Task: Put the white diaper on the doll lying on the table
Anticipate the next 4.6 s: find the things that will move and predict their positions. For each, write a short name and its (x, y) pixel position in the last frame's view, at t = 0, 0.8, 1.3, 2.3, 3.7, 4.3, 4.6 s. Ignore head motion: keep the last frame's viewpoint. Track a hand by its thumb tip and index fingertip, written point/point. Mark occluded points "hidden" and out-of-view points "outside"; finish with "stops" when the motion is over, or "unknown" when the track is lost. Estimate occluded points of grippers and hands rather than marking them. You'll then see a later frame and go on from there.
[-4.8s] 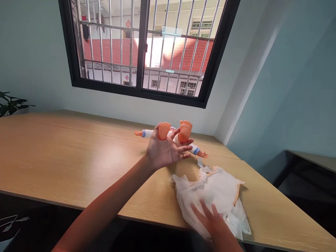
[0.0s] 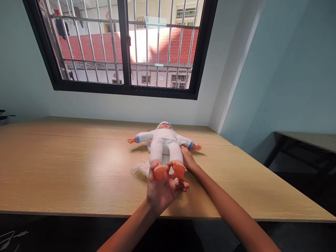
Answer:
left hand: (160, 161)/(175, 166) (161, 164)/(175, 169) (159, 170)/(172, 175) (157, 171)/(171, 177) (159, 172)/(171, 178) (159, 172)/(171, 178) (158, 172)/(172, 174)

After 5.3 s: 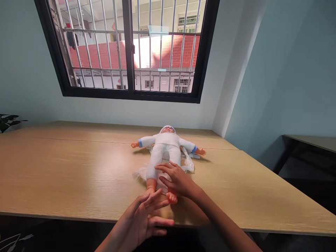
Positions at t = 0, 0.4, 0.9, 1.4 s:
white diaper: (166, 160) (166, 160) (166, 160) (166, 172)
left hand: (152, 195)/(168, 194) (164, 177)/(162, 162) (151, 174)/(160, 157) (152, 177)/(160, 159)
right hand: (161, 177)/(154, 170) (164, 180)/(155, 171) (191, 181)/(174, 174) (183, 180)/(175, 178)

